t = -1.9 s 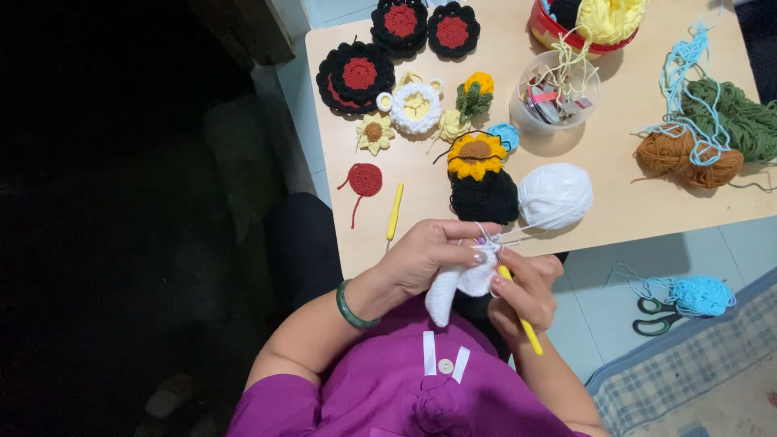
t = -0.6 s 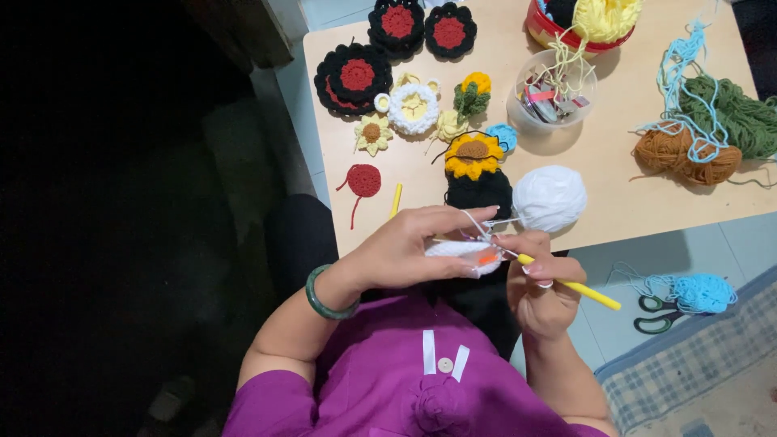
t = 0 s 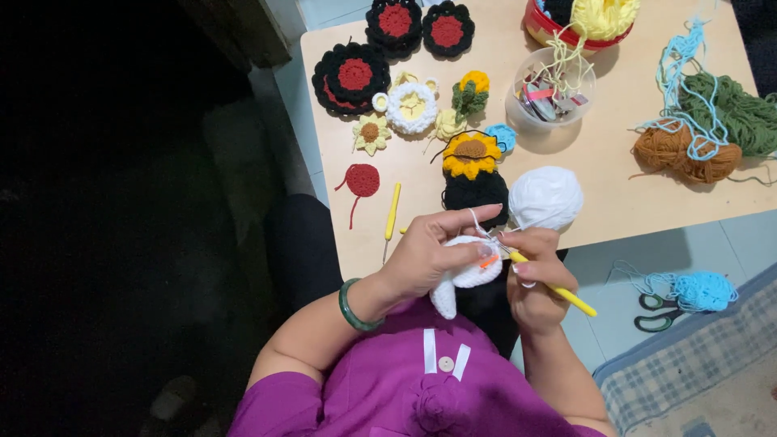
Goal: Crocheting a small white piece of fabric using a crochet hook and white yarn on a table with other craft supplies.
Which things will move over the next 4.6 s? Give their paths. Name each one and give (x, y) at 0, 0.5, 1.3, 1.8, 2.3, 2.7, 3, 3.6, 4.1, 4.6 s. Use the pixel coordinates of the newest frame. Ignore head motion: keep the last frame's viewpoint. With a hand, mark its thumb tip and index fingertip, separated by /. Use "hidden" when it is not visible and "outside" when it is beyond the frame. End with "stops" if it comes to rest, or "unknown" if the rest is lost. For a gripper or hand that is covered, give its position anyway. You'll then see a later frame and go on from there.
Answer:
white crochet piece: (469, 269) (451, 272) (467, 277) (458, 276) (469, 259) (461, 277) (463, 265) (482, 242) (477, 226) (465, 246)
yellow crochet hook: (546, 280) (555, 276) (551, 258) (561, 276) (515, 297) (541, 293) (567, 274) (560, 245) (519, 255) (547, 259)
black yarn ball: (475, 193) (475, 193) (475, 193) (475, 193) (475, 193) (475, 193) (475, 193) (475, 193) (437, 184) (459, 195)
left hand: (491, 254)/(494, 210) (477, 262)/(491, 227) (485, 263)/(493, 231) (470, 252)/(486, 228) (480, 246)/(483, 211) (472, 263)/(490, 232) (470, 253)/(490, 226) (468, 250)/(487, 195) (495, 221)/(499, 170) (486, 235)/(488, 179)
right hand: (528, 276)/(512, 275) (549, 282)/(530, 278) (549, 260)/(529, 258) (541, 272)/(525, 270) (495, 280)/(487, 274) (523, 298)/(499, 286) (560, 277)/(535, 273) (551, 247)/(534, 245) (497, 256)/(490, 248) (537, 264)/(520, 256)

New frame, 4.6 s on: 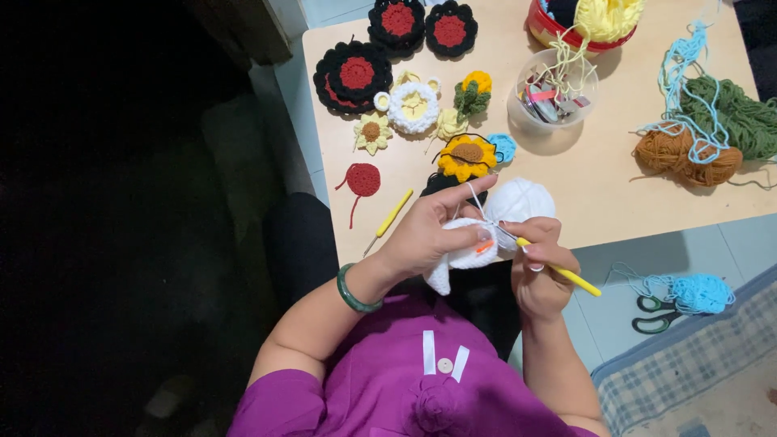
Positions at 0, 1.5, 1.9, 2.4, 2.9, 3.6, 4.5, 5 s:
white crochet piece: (466, 248) (459, 195) (449, 187) (441, 197) (438, 230) (452, 259) (389, 121) (226, 137)
yellow crochet hook: (549, 261) (526, 169) (516, 151) (507, 153) (507, 210) (516, 276) (481, 48) hidden
yellow crochet hook: (422, 233) (422, 233) (452, 262) (494, 246) (520, 231) (516, 243) (572, 171) (572, 171)
white yarn ball: (522, 211) (522, 211) (522, 211) (522, 211) (522, 211) (522, 211) (517, 209) (556, 197)
left hand: (487, 236)/(489, 180) (478, 162)/(476, 167) (465, 149)/(463, 153) (451, 163)/(448, 165) (464, 199)/(464, 198) (472, 239)/(469, 245) (387, 62)/(395, 66) unknown
right hand: (538, 266)/(521, 257) (487, 266)/(482, 279) (440, 284)/(442, 286) (477, 269)/(467, 265) (524, 248)/(514, 238) (535, 259)/(521, 246) (494, 232)/(537, 176) (546, 210)/(556, 187)

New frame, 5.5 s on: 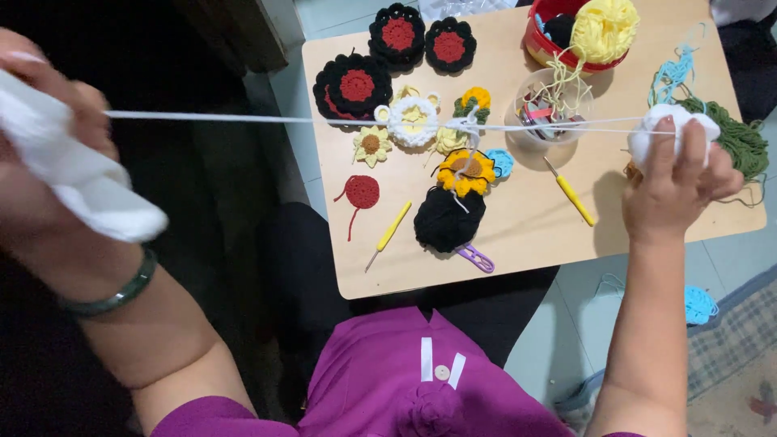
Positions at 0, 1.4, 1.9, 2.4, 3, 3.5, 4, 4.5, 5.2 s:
white crochet piece: (73, 164) (248, 144) (256, 114) (201, 110) (461, 263) (463, 265) (468, 271) (461, 282) (466, 264)
yellow crochet hook: hidden (266, 42) (266, 26) (188, 14) (542, 251) (526, 271) (532, 252) (547, 264) (526, 308)
white yarn ball: (674, 136) (621, 162) stops
left hand: (15, 94)/(40, 69) (217, 87)/(231, 88) (229, 63)/(236, 65) (167, 62)/(172, 67) (477, 233)/(478, 229) (481, 253)/(484, 199) (477, 258)/(478, 205) (469, 261)/(481, 217) (467, 253)/(471, 207)
right hand: (656, 158)/(667, 126) (581, 176)/(572, 177) outside outside (525, 247)/(525, 238) (493, 257)/(502, 249) (514, 252)/(518, 245) (516, 265)/(523, 263) (492, 277)/(489, 275)

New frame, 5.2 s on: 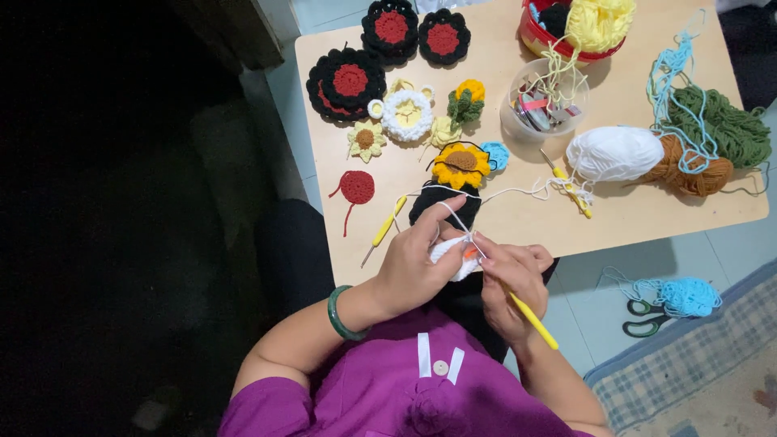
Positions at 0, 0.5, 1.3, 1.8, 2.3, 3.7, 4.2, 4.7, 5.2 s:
white crochet piece: (458, 257) (458, 276) (457, 273) (470, 266) (457, 279) (454, 283) (459, 266) (455, 287) (461, 276)
yellow crochet hook: (517, 301) (500, 309) (557, 285) (506, 299) (535, 297) (556, 272) (537, 308) (545, 302) (538, 288)
left hand: (459, 247)/(462, 200) (474, 257)/(461, 200) (467, 258)/(479, 202) (480, 267)/(487, 215) (474, 274)/(476, 209) (464, 261)/(476, 215) (464, 257)/(467, 210) (466, 272)/(478, 216) (463, 261)/(474, 208)
right hand: (483, 270)/(480, 269) (479, 273)/(476, 269) (533, 278)/(521, 278) (488, 291)/(477, 278) (515, 292)/(499, 290) (537, 271)/(522, 272) (501, 284)/(490, 280) (520, 299)/(500, 290) (521, 288)/(499, 281)

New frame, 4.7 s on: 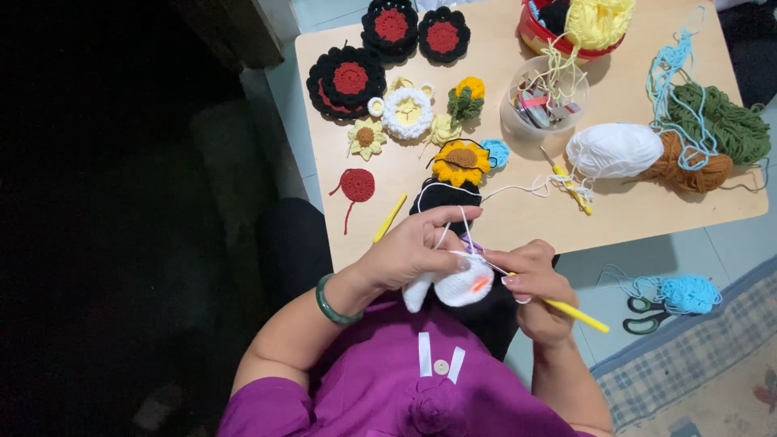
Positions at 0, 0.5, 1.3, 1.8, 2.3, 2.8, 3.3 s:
white crochet piece: (456, 284) (463, 274) (450, 280) (444, 283) (439, 283) (469, 282) (467, 282)
yellow crochet hook: (546, 299) (539, 285) (542, 292) (548, 276) (551, 293) (546, 283) (552, 264)
left hand: (467, 269)/(479, 214) (465, 258)/(475, 206) (470, 274)/(481, 216) (468, 277)/(494, 231) (463, 277)/(492, 232) (482, 273)/(488, 221) (470, 262)/(480, 214)
right hand: (521, 296)/(501, 287) (522, 285)/(501, 278) (527, 294)/(507, 292) (540, 281)/(523, 278) (532, 299)/(514, 291) (529, 283)/(512, 278) (548, 264)/(527, 262)

